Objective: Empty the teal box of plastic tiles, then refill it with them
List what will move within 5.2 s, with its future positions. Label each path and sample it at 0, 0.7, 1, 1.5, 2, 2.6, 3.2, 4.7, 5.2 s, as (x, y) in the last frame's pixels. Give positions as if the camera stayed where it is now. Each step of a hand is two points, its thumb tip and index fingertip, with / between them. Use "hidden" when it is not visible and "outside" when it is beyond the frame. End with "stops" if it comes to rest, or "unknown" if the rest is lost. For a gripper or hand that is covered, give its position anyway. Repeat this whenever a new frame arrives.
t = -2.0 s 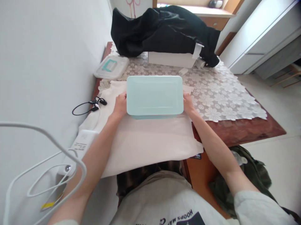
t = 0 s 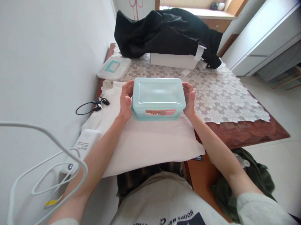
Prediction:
teal plastic box: (158, 99) (158, 96) (158, 95) (155, 96) (156, 92) (157, 94) (158, 92) stops
left hand: (127, 96)/(135, 81) (144, 106)/(134, 78) (144, 106)/(132, 77) (141, 110)/(129, 79) (140, 116)/(124, 76) (140, 114)/(126, 76) (141, 116)/(125, 73) (138, 119)/(121, 78) (140, 120)/(126, 77)
right hand: (191, 93)/(177, 82) (188, 100)/(171, 88) (189, 101)/(174, 83) (183, 105)/(177, 81) (189, 112)/(184, 79) (188, 108)/(182, 80) (192, 112)/(185, 80) (185, 96)/(173, 86) unknown

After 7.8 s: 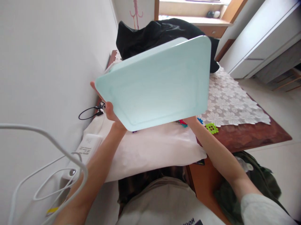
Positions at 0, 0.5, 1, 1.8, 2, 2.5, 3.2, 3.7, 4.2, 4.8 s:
teal plastic box: hidden (165, 87) (161, 122) (167, 138) (167, 143) (164, 139) stops
bunch of green, blue, yellow and red tiles: (208, 126) (208, 126) (208, 126) (208, 126) (208, 126) (207, 125) (202, 119) (198, 118) (198, 117) (191, 118)

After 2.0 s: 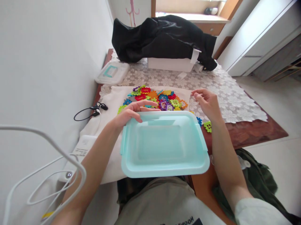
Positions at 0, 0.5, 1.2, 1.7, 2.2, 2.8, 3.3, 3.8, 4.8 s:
bunch of green, blue, yellow and red tiles: (204, 124) (204, 123) (199, 118) (195, 116) (195, 115) (187, 117) (155, 141) stops
bunch of purple, red and blue tiles: hidden hidden hidden hidden hidden hidden hidden (167, 102) (175, 98)
left hand: (140, 123)/(156, 106) (136, 120)/(152, 105) (134, 119)/(155, 106) (137, 121)/(147, 114) stops
right hand: (192, 93)/(191, 95) (206, 128)/(207, 120) (197, 122)/(199, 118) (190, 121)/(188, 116) (191, 119)/(190, 114) (187, 129)/(189, 113) (177, 93)/(167, 92) (164, 105)/(164, 100) (174, 97)/(173, 91)

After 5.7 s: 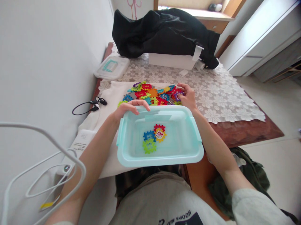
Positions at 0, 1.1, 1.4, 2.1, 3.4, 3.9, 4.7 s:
bunch of purple, red and blue tiles: (177, 95) (175, 97) (173, 98) (171, 99) (171, 99) (176, 96) (161, 124)
right hand: (178, 96)/(176, 86) (166, 100)/(173, 98) (169, 100)/(165, 95) (163, 103)/(164, 98) (167, 99)/(166, 94) (168, 96)/(170, 96) (158, 143)/(151, 127)

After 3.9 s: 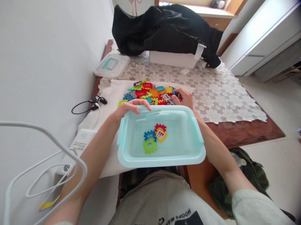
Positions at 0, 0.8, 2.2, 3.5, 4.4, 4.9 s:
bunch of purple, red and blue tiles: (177, 96) (163, 125) (150, 134) stops
right hand: (169, 96)/(171, 95) (160, 145)/(152, 127) (168, 97)/(167, 94) (169, 99)/(169, 95) (170, 100)/(169, 92) (167, 105)/(164, 100)

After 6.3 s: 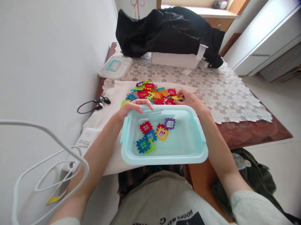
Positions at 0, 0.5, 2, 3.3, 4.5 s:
bunch of yellow, blue and gray tiles: (178, 98) (178, 100) (178, 98) (171, 127) (171, 142)
right hand: (175, 102)/(178, 99) (175, 105)/(176, 100) (174, 99)/(173, 96) (187, 123)/(169, 110) (162, 106)/(160, 100)

